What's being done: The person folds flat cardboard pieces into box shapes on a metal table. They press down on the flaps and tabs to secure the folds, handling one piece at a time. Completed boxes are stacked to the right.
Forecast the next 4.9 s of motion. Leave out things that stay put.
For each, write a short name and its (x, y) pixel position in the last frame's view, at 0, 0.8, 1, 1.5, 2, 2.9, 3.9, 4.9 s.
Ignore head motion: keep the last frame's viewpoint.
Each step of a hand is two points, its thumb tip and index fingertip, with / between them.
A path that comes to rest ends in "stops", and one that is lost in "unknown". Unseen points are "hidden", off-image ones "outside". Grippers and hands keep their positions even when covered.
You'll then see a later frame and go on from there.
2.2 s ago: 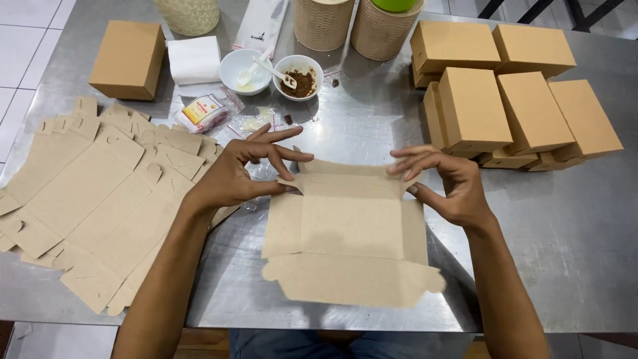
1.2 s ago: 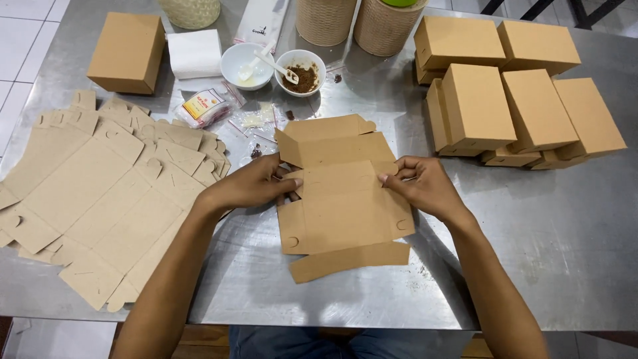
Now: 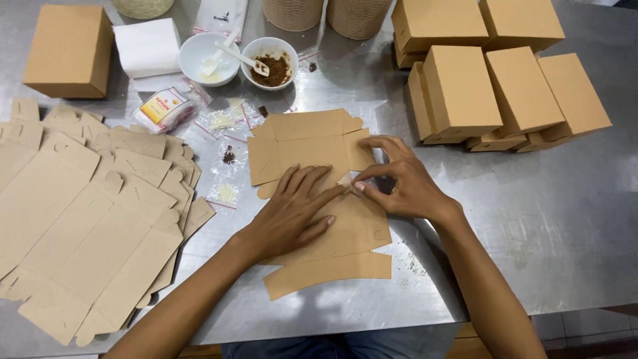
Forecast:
right hand: (359, 187)/(356, 182) (352, 183)/(352, 138) (347, 177)/(351, 137) (349, 177)/(350, 139) (355, 192)/(350, 140) (349, 178)/(351, 138) (351, 186)/(348, 139) (348, 180)/(349, 141)

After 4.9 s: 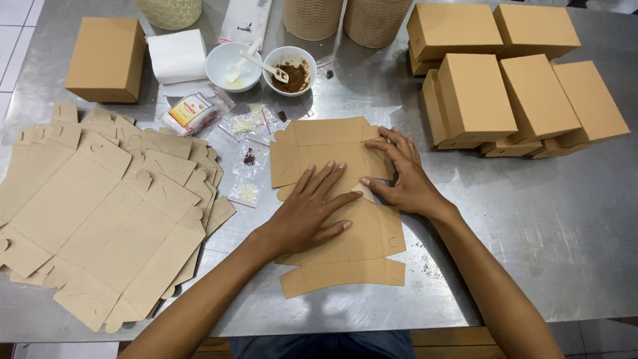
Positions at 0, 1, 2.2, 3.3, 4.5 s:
left hand: (350, 221)/(360, 196) (349, 223)/(359, 196) (271, 206)/(270, 191) (274, 199)/(271, 195) (290, 203)/(289, 196)
right hand: (362, 183)/(363, 145) (366, 191)/(362, 149) (364, 179)/(362, 154) (371, 185)/(340, 170) (371, 185)/(341, 170)

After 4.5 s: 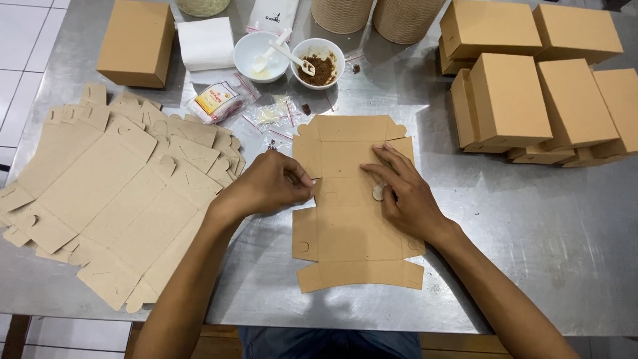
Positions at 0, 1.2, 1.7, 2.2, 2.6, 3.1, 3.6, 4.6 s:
flat brown cardboard box blank: (356, 199) (360, 212) stops
left hand: (310, 197)/(308, 189) (330, 210)/(325, 203) (324, 198)/(326, 169) (328, 216)/(325, 173) (328, 212)/(326, 175) (325, 199)/(324, 176) (327, 216)/(327, 173) (329, 216)/(331, 168)
right hand: (392, 183)/(362, 167) (363, 213)/(339, 208) (357, 214)/(338, 208) stops

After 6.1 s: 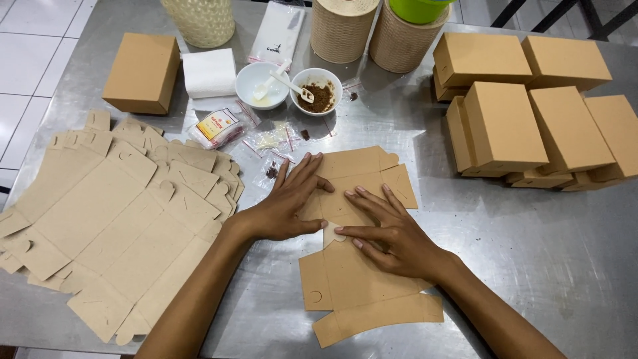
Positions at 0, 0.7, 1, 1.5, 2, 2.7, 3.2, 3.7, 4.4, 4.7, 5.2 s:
flat brown cardboard box blank: (359, 239) (362, 243) (364, 244) (362, 243) (353, 214) (358, 211) (364, 204) (361, 198) (358, 195) stops
left hand: (325, 228)/(330, 191) (331, 243)/(334, 196) (323, 247)/(335, 223) (318, 224)/(323, 210) (311, 195)/(316, 168) (324, 203)/(318, 174) (324, 196)/(319, 166) (336, 202)/(330, 166) (379, 268)/(384, 207) (379, 258)/(381, 206) (372, 245)/(369, 211)
right hand: (356, 240)/(335, 232) (365, 236)/(347, 213) (412, 236)/(383, 210) (424, 229)/(417, 222) (428, 205)/(426, 199) (400, 218)/(398, 191) (410, 204)/(419, 162) (418, 205)/(424, 155) (412, 220)/(414, 155) (396, 233)/(392, 167) (369, 255)/(382, 170)

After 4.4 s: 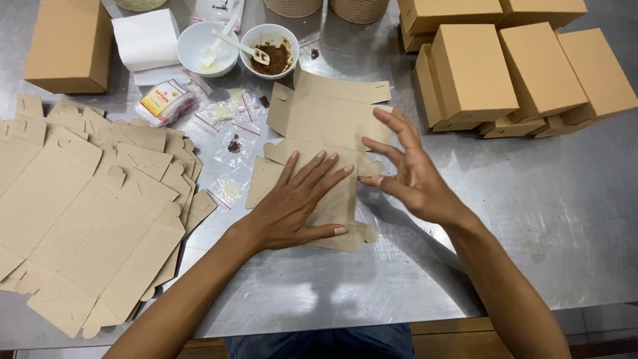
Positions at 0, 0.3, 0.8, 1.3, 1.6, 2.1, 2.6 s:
left hand: (349, 233)/(350, 170) (347, 223)/(347, 170) (341, 211)/(337, 177) stops
right hand: (376, 181)/(374, 110) (363, 196)/(353, 127) (340, 221)/(347, 131) (345, 200)/(349, 130) (349, 180)/(350, 129) (351, 170)/(350, 129) (344, 212)/(345, 134)

